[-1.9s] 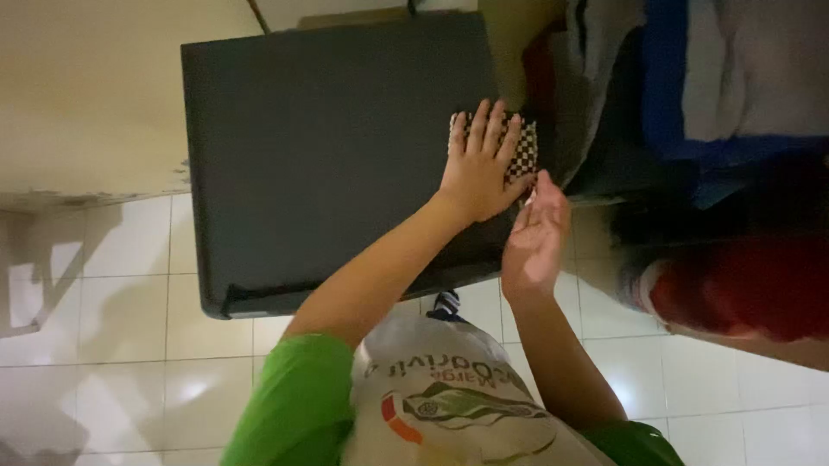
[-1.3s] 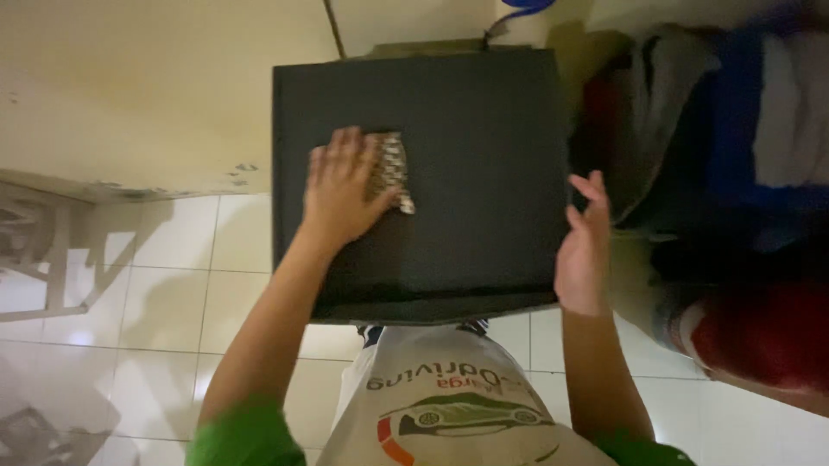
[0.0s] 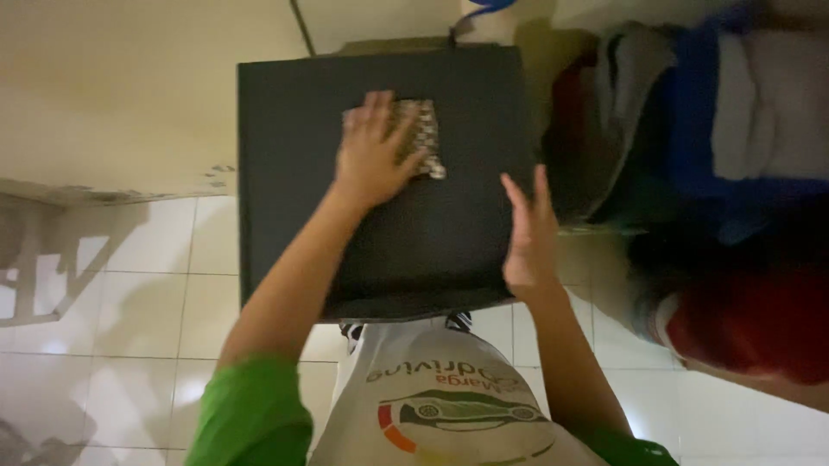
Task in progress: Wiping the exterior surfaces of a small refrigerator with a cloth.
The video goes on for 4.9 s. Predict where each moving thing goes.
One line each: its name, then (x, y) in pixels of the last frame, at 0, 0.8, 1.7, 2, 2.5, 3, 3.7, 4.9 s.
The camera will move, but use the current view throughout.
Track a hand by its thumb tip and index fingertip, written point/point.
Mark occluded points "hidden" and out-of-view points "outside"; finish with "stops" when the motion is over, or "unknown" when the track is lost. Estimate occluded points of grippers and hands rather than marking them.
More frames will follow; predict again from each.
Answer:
black-and-white checkered cloth: (395, 136) (445, 115) (262, 103) (263, 99) (469, 90) (474, 143) (296, 100) (270, 148)
left hand: (422, 152)/(412, 106) (476, 129)/(470, 87) (290, 112)/(256, 74) (298, 101)/(254, 69) (512, 100)/(483, 54) (506, 170)/(501, 115) (343, 109)/(306, 63) (299, 168)/(286, 122)
right hand: (527, 239)/(509, 178) (545, 238)/(548, 177) (481, 231)/(505, 185) (488, 227)/(517, 190) (484, 223)/(509, 194) (485, 223)/(505, 193) (503, 221)/(528, 186) (498, 210)/(535, 172)

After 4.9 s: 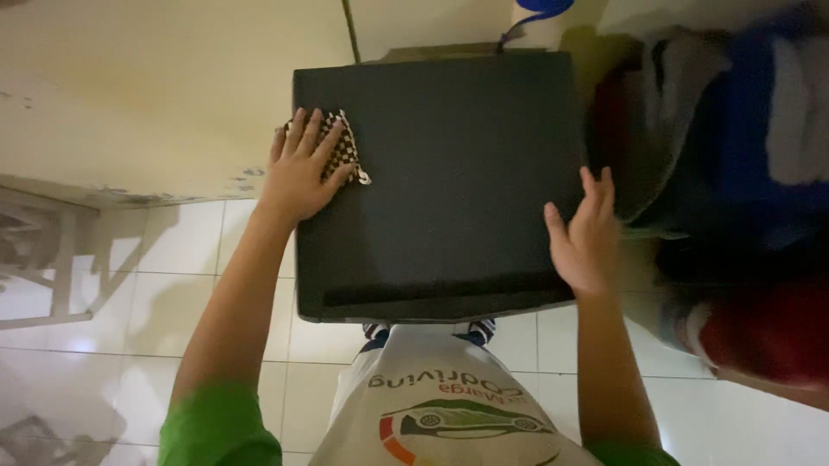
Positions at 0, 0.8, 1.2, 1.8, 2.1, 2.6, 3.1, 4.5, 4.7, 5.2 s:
black-and-white checkered cloth: (324, 146) (540, 147) (434, 159) (360, 169) (486, 179) (519, 169) (314, 190) (351, 191) (331, 215) (511, 234)
left hand: (351, 166)/(340, 121) (566, 177)/(574, 130) (466, 184)/(466, 138) (398, 192)/(396, 150) (522, 208)/(527, 163) (550, 194)/(555, 151) (335, 212)/(329, 172) (386, 217)/(384, 175) (366, 254)/(361, 199) (553, 275)/(559, 228)
right hand: (550, 210)/(590, 171) (544, 197)/(564, 165) (549, 199)/(571, 166) (608, 192)/(643, 166) (643, 198)/(669, 166) (592, 191)/(590, 164) (585, 194)/(597, 178) (595, 228)/(611, 200) (592, 228)/(614, 200) (618, 242)/(590, 205)

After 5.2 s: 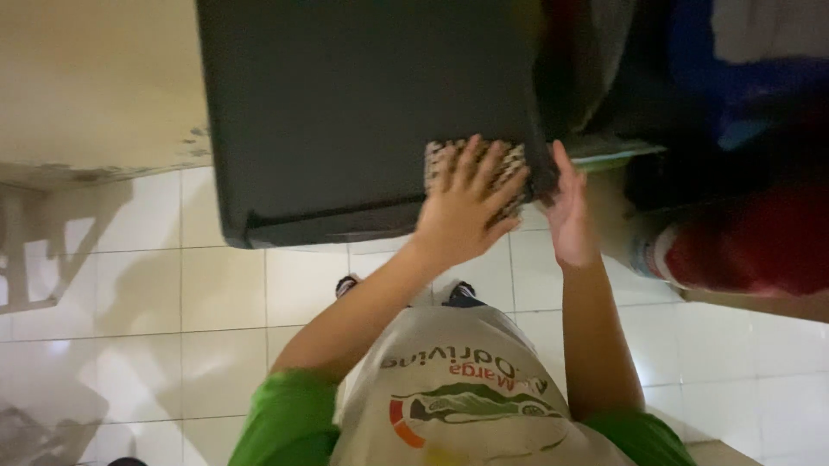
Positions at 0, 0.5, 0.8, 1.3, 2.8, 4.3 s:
black-and-white checkered cloth: (475, 179) (455, 170) (300, 194) (305, 91) (267, 31) (236, 70)
left hand: (520, 219)/(524, 168) (503, 197)/(474, 138) (340, 203)/(304, 165) (307, 102)/(269, 58) (293, 33)/outside (242, 82)/(212, 54)
right hand: (583, 178)/(555, 143) (568, 168)/(553, 138) (480, 187)/(485, 158) (437, 192)/(454, 159) (483, 191)/(502, 158) (507, 181)/(528, 142)

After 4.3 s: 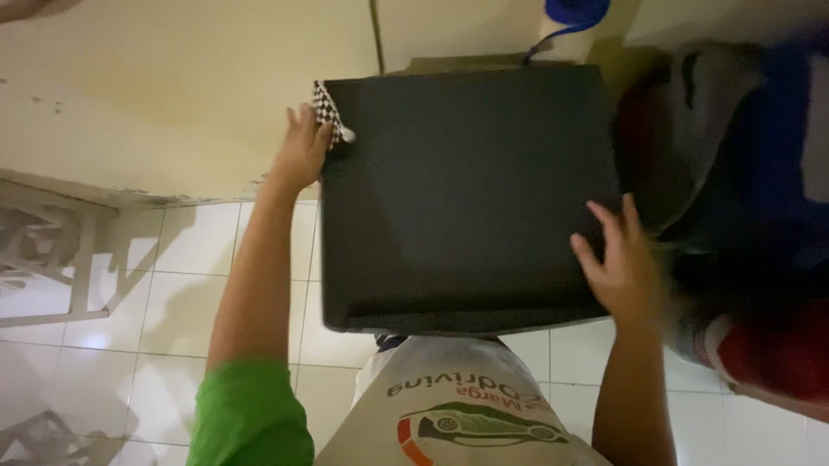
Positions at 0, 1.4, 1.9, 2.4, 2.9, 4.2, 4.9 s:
black-and-white checkered cloth: (324, 116) (562, 124) (443, 123) (329, 138) (357, 208) (491, 261) (368, 264)
left hand: (328, 127)/(306, 102) (603, 136)/(597, 97) (487, 135)/(471, 92) (337, 153)/(311, 118) (380, 228)/(357, 187) (508, 301)/(508, 251) (371, 280)/(346, 238)
right hand: (573, 241)/(596, 205) (575, 222)/(633, 180) (544, 230)/(585, 184) (572, 223)/(618, 190) (577, 225)/(627, 197) (579, 227)/(563, 207) (498, 263)/(513, 222)

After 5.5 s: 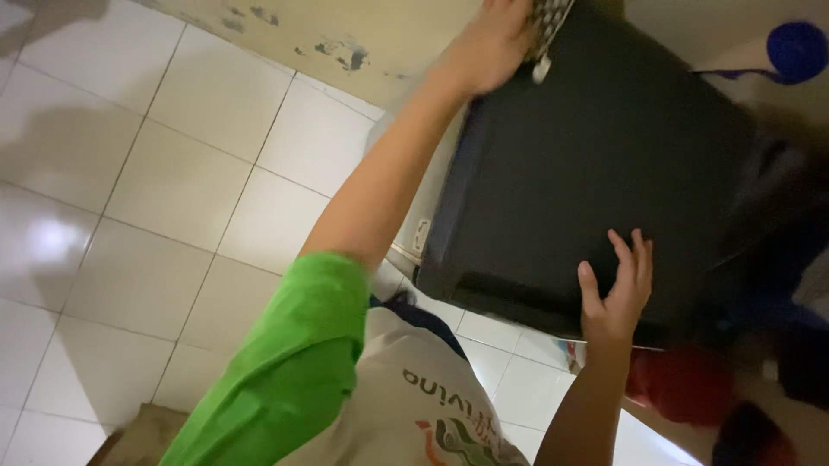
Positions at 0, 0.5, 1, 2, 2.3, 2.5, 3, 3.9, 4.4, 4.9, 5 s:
black-and-white checkered cloth: (544, 21) (459, 231) (516, 5) (619, 145) (556, 283) (510, 268) (392, 153) (641, 96) outside (603, 117) (553, 103)
left hand: (527, 34)/outside (457, 268)/(473, 218) (532, 41)/outside (628, 178)/(638, 128) (556, 329)/(581, 284) (515, 317)/(540, 270) (419, 190)/(412, 129) (652, 131)/(669, 85) (479, 28)/outside (617, 150)/(631, 100) (573, 130)/(581, 76)
right hand: (580, 262)/(612, 235) (576, 259)/(605, 233) (574, 263)/(599, 239) (640, 294)/(639, 246) (677, 272)/(669, 224) (650, 252)/(660, 214) (579, 240)/(607, 217) (597, 254)/(608, 229) (591, 249)/(614, 219) (593, 250)/(624, 217) (594, 250)/(628, 219)

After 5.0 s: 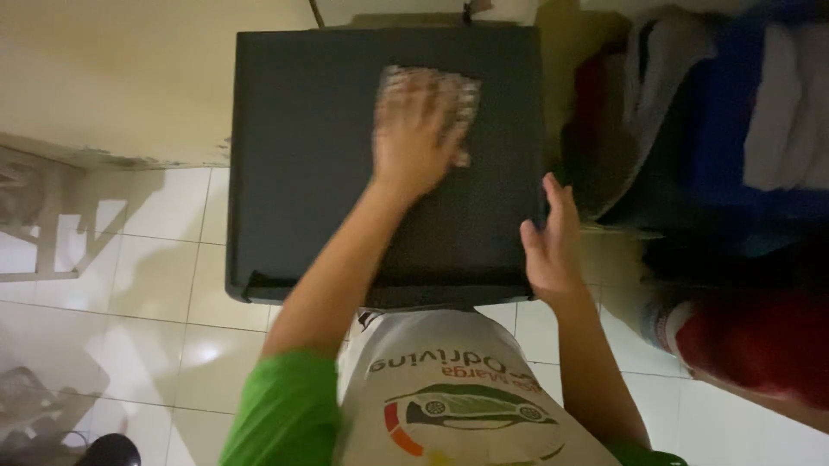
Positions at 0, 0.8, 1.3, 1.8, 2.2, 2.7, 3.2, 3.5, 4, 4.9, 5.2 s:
black-and-white checkered cloth: (427, 113) (502, 148) (303, 146) (527, 191) (320, 197) (530, 245) (382, 248) (324, 240) (544, 198) (377, 206) (466, 229)
left hand: (455, 126)/(441, 80) (527, 174)/(521, 125) (351, 157)/(317, 120) (546, 228)/(552, 181) (371, 212)/(345, 172) (558, 293)/(556, 230) (419, 288)/(400, 228) (372, 266)/(347, 227) (561, 213)/(573, 183) (411, 230)/(390, 193) (447, 241)/(454, 195)
right hand: (523, 221)/(548, 180) (590, 217)/(596, 166) (577, 215)/(590, 165) (600, 206)/(584, 156) (604, 199)/(585, 154) (614, 203)/(598, 158) (644, 213)/(624, 163) (658, 212)/(643, 172) (636, 247)/(595, 215) (466, 248)/(470, 202) (455, 247)/(478, 187)

